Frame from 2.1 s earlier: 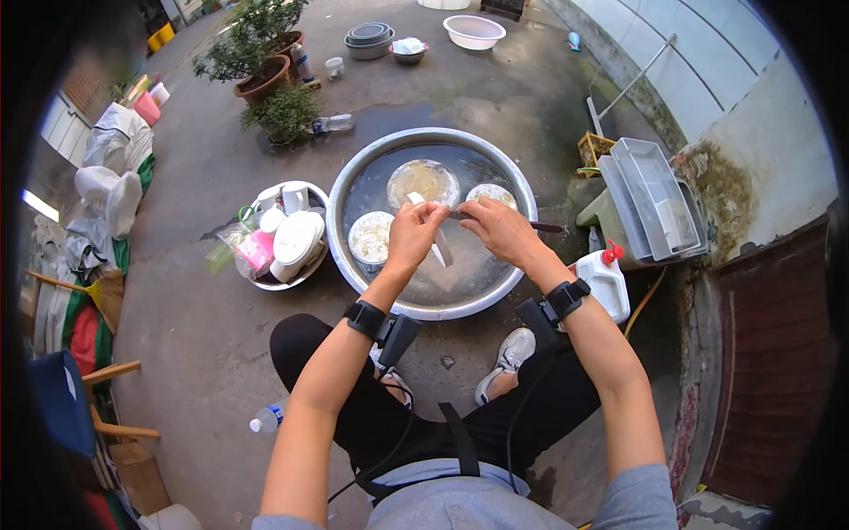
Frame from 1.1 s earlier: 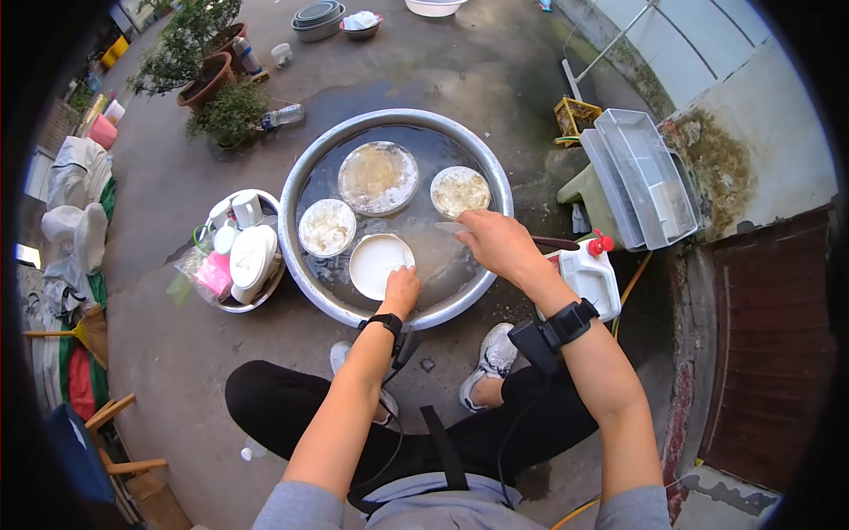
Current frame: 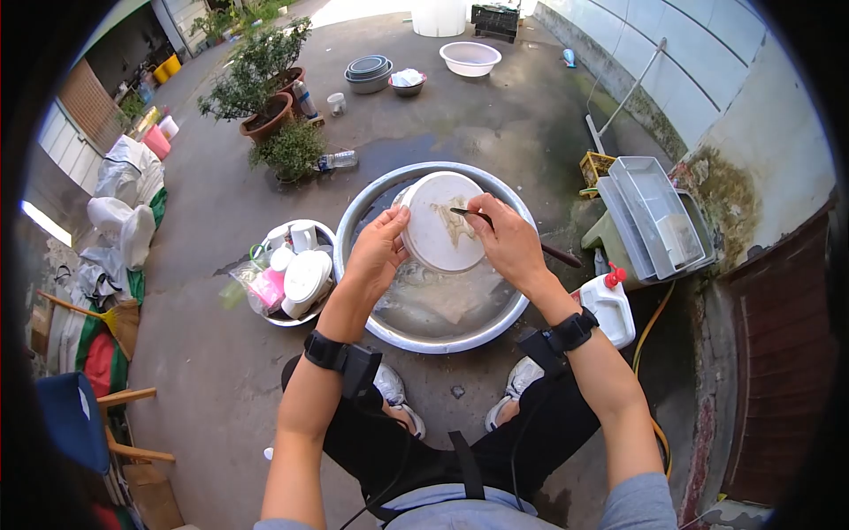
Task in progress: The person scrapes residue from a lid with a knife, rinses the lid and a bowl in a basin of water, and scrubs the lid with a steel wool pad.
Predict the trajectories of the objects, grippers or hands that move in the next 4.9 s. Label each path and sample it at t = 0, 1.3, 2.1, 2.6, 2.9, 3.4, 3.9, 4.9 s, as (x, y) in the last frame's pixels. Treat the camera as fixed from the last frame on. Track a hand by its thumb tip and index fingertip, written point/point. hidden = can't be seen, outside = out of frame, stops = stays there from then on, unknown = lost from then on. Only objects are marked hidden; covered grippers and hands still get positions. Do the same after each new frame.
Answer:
white plastic lid with glue marks: (444, 221) (440, 221) (455, 237) (454, 237) (454, 243) (457, 253) (462, 264) (442, 238)
left hand: (404, 210)/(411, 208) (409, 221)/(407, 215) (437, 240)/(437, 221) (432, 237)/(432, 219) (437, 241)/(437, 224) (436, 244)/(438, 229) (448, 257)/(449, 239) (424, 224)/(425, 217)
right hand: (471, 217)/(471, 212) (473, 217)/(476, 210) (471, 216)/(472, 210) (468, 218)/(468, 216) (464, 225)/(461, 219) (476, 225)/(468, 219) (464, 235)/(458, 229) (470, 224)/(467, 215)

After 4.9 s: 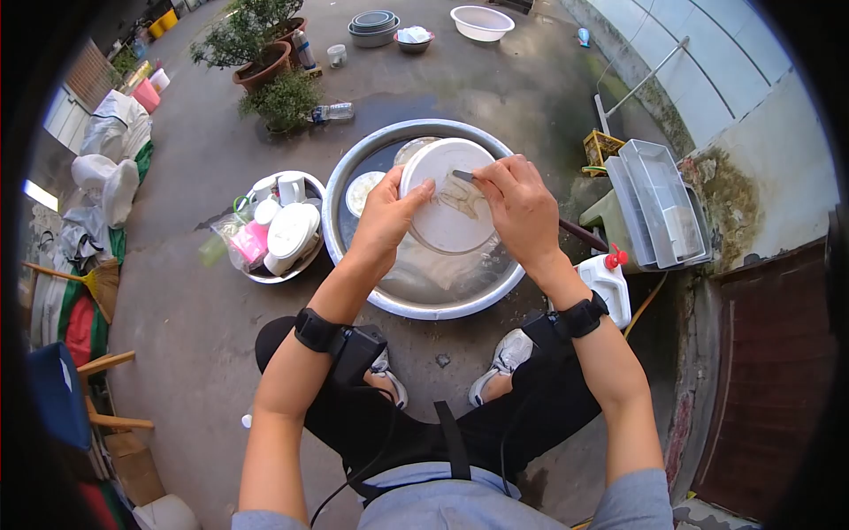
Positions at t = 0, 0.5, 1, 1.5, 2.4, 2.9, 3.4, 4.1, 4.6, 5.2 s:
white plastic lid with glue marks: (451, 196) (420, 194) (412, 141) (408, 203) (450, 247) (479, 223) (510, 181) (495, 165) (479, 170) (473, 189)
knife with dark red handle: (537, 209) (531, 194) (607, 201) (544, 232) (493, 278) (509, 258) (525, 240) hidden hidden hidden
small white lid with yellow stains: (365, 193) (365, 193) (365, 193) (365, 193) (365, 193) (365, 193) (377, 187) (382, 198) (390, 184) (396, 174)
round lid with brown-stained top and white inside: hidden (487, 196) (487, 196) (487, 196) (487, 196) (487, 196) (490, 173) (479, 167) (485, 165) (477, 185)
left hand: (433, 178)/(434, 171) (381, 163)/(396, 172) (359, 87)/(372, 95) (376, 158)/(390, 169) (406, 223)/(401, 213) (387, 211)/(382, 199) (384, 203)/(373, 172) (384, 231)/(382, 201) (405, 224)/(403, 205) (429, 243)/(428, 232)
right hand: (484, 183)/(482, 173) (521, 174)/(513, 169) (590, 113)/(562, 114) (532, 188)/(511, 199) (471, 237)/(472, 243) (504, 219)/(503, 222) (531, 188)/(526, 192) (503, 166)/(515, 162) (486, 170)/(493, 161) (482, 183)/(487, 173)

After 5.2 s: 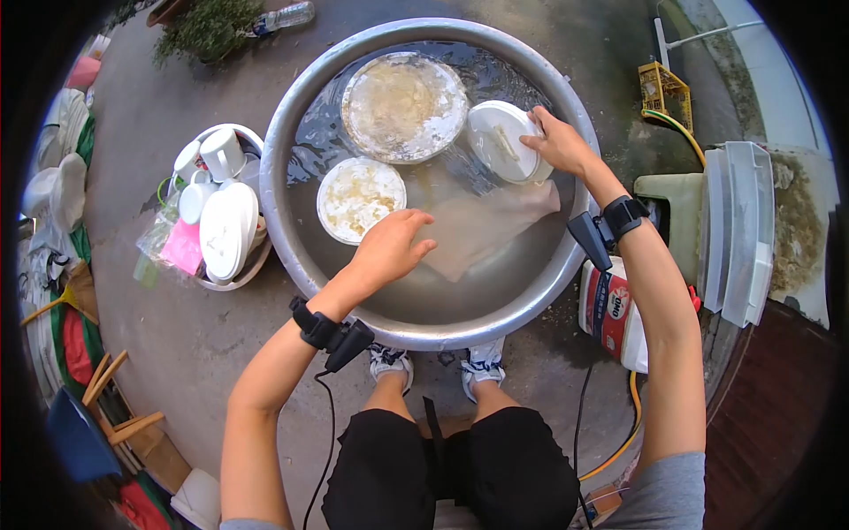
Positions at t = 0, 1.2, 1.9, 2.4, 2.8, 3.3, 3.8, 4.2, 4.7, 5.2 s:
white plastic lid with glue marks: (504, 140) (527, 168) (519, 230) (494, 231) (469, 240) (465, 228) (405, 194) (293, 178) (364, 186) (440, 221)
knife with dark red handle: hidden (596, 237) (583, 245) (548, 272) (528, 278) (524, 278) (517, 243) (378, 213) (373, 152) (373, 152)
steel wool pad: hidden (475, 205) (460, 227) (403, 220) (396, 229) (404, 258) (372, 253) (280, 247) (344, 257) (420, 272)
round lid with brown-stained top and white inside: (520, 156) (474, 162) stops
left hand: (431, 245)/(429, 221) (461, 255)/(482, 218) (445, 232)/(452, 216) (377, 223)/(383, 216) (370, 219)/(395, 209) (398, 223)/(411, 229) (366, 224)/(383, 221) (260, 232)/(270, 222) (326, 225)/(344, 217) (415, 239)/(423, 235)
right hand: (522, 136)/(529, 117) (561, 170)/(567, 160) (560, 228)/(555, 220) (538, 227)/(524, 227) (513, 231)/(500, 227) (509, 221)/(498, 214) (527, 183)/(509, 192) (402, 141)/(384, 161) (434, 155)/(440, 140) (506, 222)/(501, 219)

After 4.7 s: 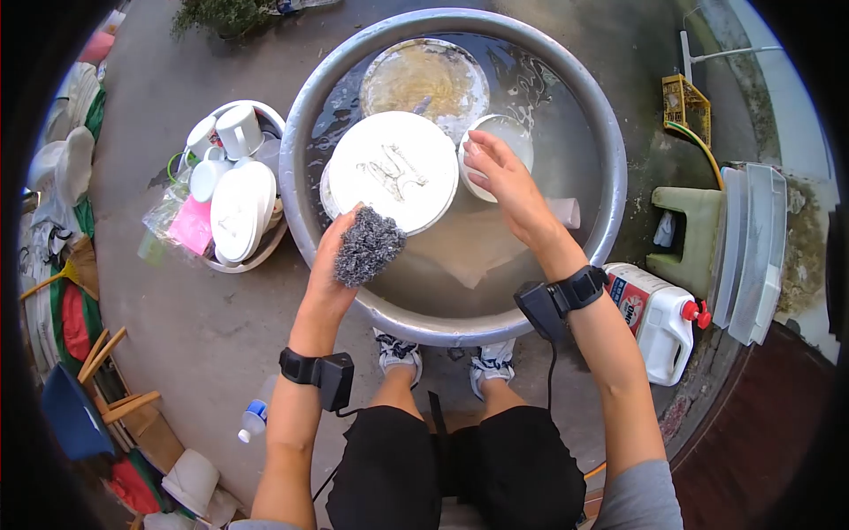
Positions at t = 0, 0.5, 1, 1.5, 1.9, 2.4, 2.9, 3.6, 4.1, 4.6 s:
white plastic lid with glue marks: (394, 174) (468, 216) (478, 230) (456, 255) (449, 260) (441, 257) (447, 252) (439, 258) (447, 260) (446, 259)
steel wool pad: (367, 246) (443, 267) (453, 278) (503, 234) (473, 248) (474, 232) (481, 228) (462, 237) (487, 232) (500, 237)
left hand: (351, 212)/(370, 205) (442, 232)/(448, 228) (448, 245)/(453, 244) (449, 263)/(443, 237) (455, 274)/(448, 234) (443, 274)/(441, 236) (440, 275)/(442, 244) (436, 274)/(440, 247) (444, 254)/(442, 242) (433, 248)/(424, 241)
right hand: (470, 148)/(474, 133) (532, 222)/(526, 218) (469, 298)/(461, 254) (491, 249)/(515, 215) (464, 255)/(476, 233) (471, 234)/(475, 217) (475, 229)/(477, 217) (467, 242)/(464, 232) (485, 234)/(489, 218) (493, 240)/(512, 212)

